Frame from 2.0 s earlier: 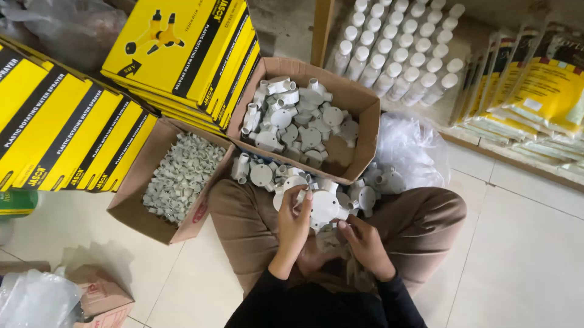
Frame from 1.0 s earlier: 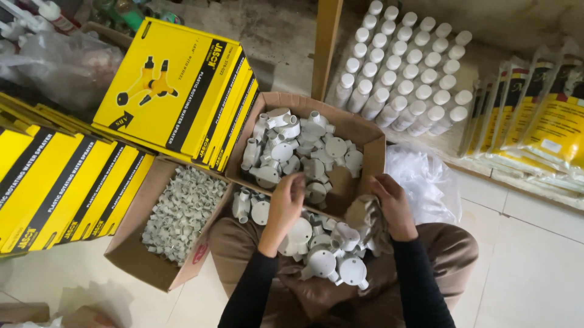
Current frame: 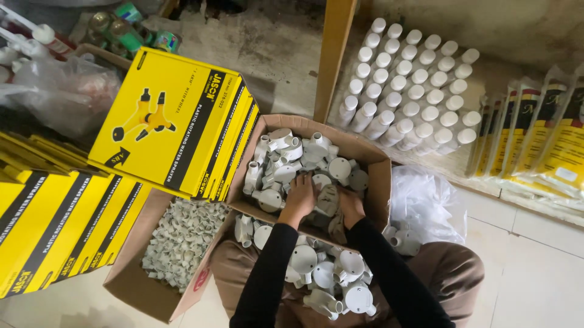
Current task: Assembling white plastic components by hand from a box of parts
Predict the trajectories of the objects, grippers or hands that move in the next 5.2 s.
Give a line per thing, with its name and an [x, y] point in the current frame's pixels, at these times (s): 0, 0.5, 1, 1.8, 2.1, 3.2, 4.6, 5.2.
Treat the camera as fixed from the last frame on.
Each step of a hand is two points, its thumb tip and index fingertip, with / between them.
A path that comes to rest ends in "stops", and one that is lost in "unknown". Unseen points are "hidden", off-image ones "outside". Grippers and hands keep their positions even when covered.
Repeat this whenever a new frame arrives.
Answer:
beige wiping cloth: [339, 221] [350, 260] outside outside outside outside outside outside
white round junction box: [326, 200] [329, 222] [341, 324] outside outside outside outside outside
left hand: [320, 184]/[309, 173] [323, 223]/[337, 188] outside/[336, 271] outside/[344, 321] outside outside outside outside
right hand: [332, 188]/[328, 189] [357, 225]/[343, 217] outside outside outside outside outside outside

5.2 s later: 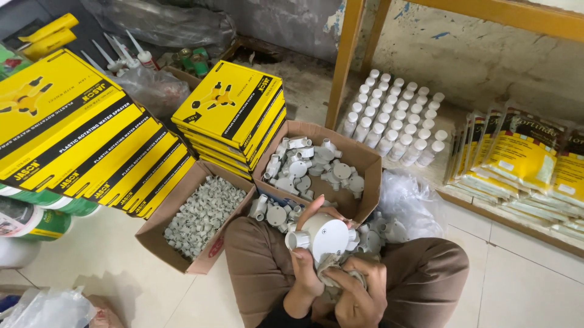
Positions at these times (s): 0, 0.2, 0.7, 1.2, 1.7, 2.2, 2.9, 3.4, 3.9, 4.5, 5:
beige wiping cloth: [338, 275] [346, 272] [352, 275] [330, 265] [338, 251] [315, 242] [279, 205] [267, 225] [308, 248] [301, 221] [301, 238]
white round junction box: [326, 238] [330, 247] [321, 237] [322, 233] [311, 215] [292, 201] [262, 204] [265, 202] [289, 209] [281, 200] [281, 202]
left hand: [297, 250]/[321, 198] [301, 260]/[326, 205] [284, 239]/[319, 198] [285, 237]/[316, 197] [277, 223]/[308, 187] [256, 212]/[283, 177] [236, 212]/[266, 176] [232, 202]/[266, 174] [282, 207]/[289, 185] [255, 207]/[273, 195] [259, 204]/[280, 197]
right hand: [348, 271]/[328, 267] [362, 266]/[341, 257] [372, 265]/[382, 238] [334, 264]/[319, 259] [340, 247]/[333, 230] [321, 240]/[317, 221] [273, 219]/[268, 202] [260, 239]/[260, 233] [318, 206]/[306, 195] [288, 224]/[280, 219] [296, 216]/[294, 203]

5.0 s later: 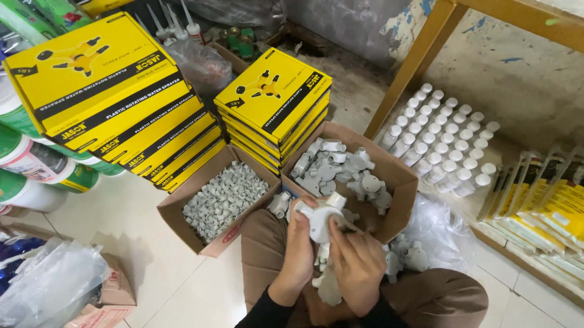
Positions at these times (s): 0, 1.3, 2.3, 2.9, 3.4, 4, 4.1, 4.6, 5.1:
beige wiping cloth: [334, 260] [341, 243] [346, 303] [378, 255] [370, 236] [369, 235] [370, 235] [377, 222] [384, 241]
white round junction box: [323, 220] [328, 232] [338, 245] [327, 230] hidden hidden hidden hidden hidden
white round junction box: [370, 183] [370, 183] [370, 183] [370, 183] [370, 183] [370, 182] [370, 179] [371, 174] [344, 202]
left hand: [296, 214]/[318, 210] [304, 230]/[322, 223] [339, 249]/[317, 229] [316, 210]/[316, 197] [366, 186]/[365, 188] [366, 183]/[362, 187] [368, 179]/[364, 186] [367, 172]/[369, 174] [332, 202]/[345, 196]
right hand: [331, 234]/[333, 221] [329, 249]/[331, 234] [350, 259]/[348, 275] [384, 234]/[388, 251] [376, 203]/[377, 201] [364, 196]/[368, 195] [365, 194]/[368, 190] [370, 186]/[365, 195] [403, 233]/[393, 223]

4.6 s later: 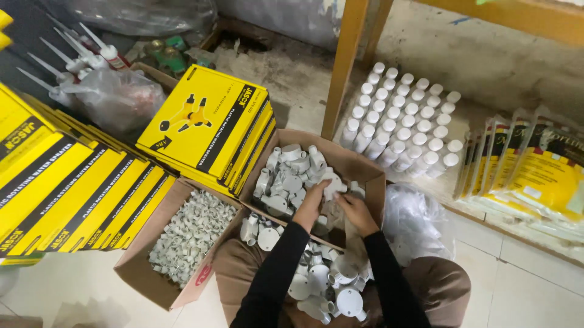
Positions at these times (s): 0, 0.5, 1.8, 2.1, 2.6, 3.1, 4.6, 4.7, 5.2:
beige wiping cloth: [350, 232] [351, 273] outside outside outside outside outside outside outside
white round junction box: [332, 186] [293, 253] outside outside outside [292, 321] outside stops
left hand: [331, 180]/[333, 180] [286, 244]/[300, 232] [267, 293]/[289, 250] [272, 290]/[296, 253] [277, 290]/[303, 255] [264, 282]/[288, 247] [252, 298]/[277, 253] [258, 298]/[281, 254] [255, 303]/[277, 255]
right hand: [335, 195]/[333, 204] [369, 262]/[358, 249] outside outside outside/[309, 321] outside outside outside/[316, 319] outside

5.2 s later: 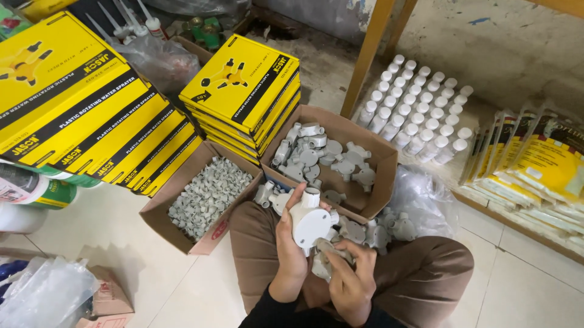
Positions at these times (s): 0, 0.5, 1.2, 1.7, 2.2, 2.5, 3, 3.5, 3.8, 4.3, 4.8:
beige wiping cloth: [327, 257] [349, 235] [322, 260] [326, 253] [327, 249] [335, 252] [336, 250] [317, 246] [335, 228] [316, 246] [337, 234]
white round junction box: [312, 225] [319, 233] [322, 225] [327, 227] [333, 222] [323, 228] [325, 227] [321, 217] [313, 224] [320, 216] [318, 222]
left hand: [285, 214]/[303, 185] [293, 222]/[314, 194] [296, 217]/[315, 189] [304, 217]/[326, 193] [307, 218]/[331, 190] [302, 218]/[321, 192] [305, 218]/[324, 192] [296, 206]/[312, 180] [291, 209]/[307, 183] [295, 204]/[312, 181] [294, 211]/[312, 186]
right hand: [343, 255]/[325, 250] [350, 238]/[344, 224] [322, 261]/[316, 253] [333, 239]/[326, 234] [327, 243]/[324, 239] [342, 232]/[342, 230] [344, 220]/[340, 219] [316, 247]/[312, 239] [337, 216]/[335, 209] [311, 247]/[311, 238] [334, 235]/[335, 230]

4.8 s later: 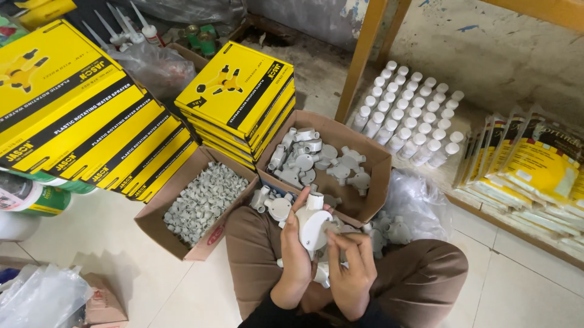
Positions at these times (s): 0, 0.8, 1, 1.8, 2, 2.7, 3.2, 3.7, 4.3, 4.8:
beige wiping cloth: [332, 237] [340, 226] [331, 248] [338, 233] [328, 253] [360, 247] [335, 263] [343, 247] [355, 247] [342, 258]
white round junction box: [314, 226] [313, 230] [314, 229] [308, 239] [305, 230] [335, 236] [327, 230] [325, 238] [336, 245] [332, 240]
left hand: [290, 215]/[308, 190] [289, 220]/[305, 193] [290, 220]/[304, 192] [277, 231]/[296, 204] [287, 232]/[297, 196] [333, 239]/[328, 201] [319, 228]/[312, 204] [325, 235]/[322, 221] [338, 241]/[343, 218] [329, 231]/[332, 209]
right hand: [330, 238]/[330, 234] [336, 230]/[335, 222] [333, 243]/[331, 235] [333, 238]/[333, 231] [324, 255]/[325, 245] [365, 249]/[363, 248] [345, 256]/[330, 254] [352, 239]/[339, 237] [363, 234]/[353, 236] [351, 250]/[345, 250]

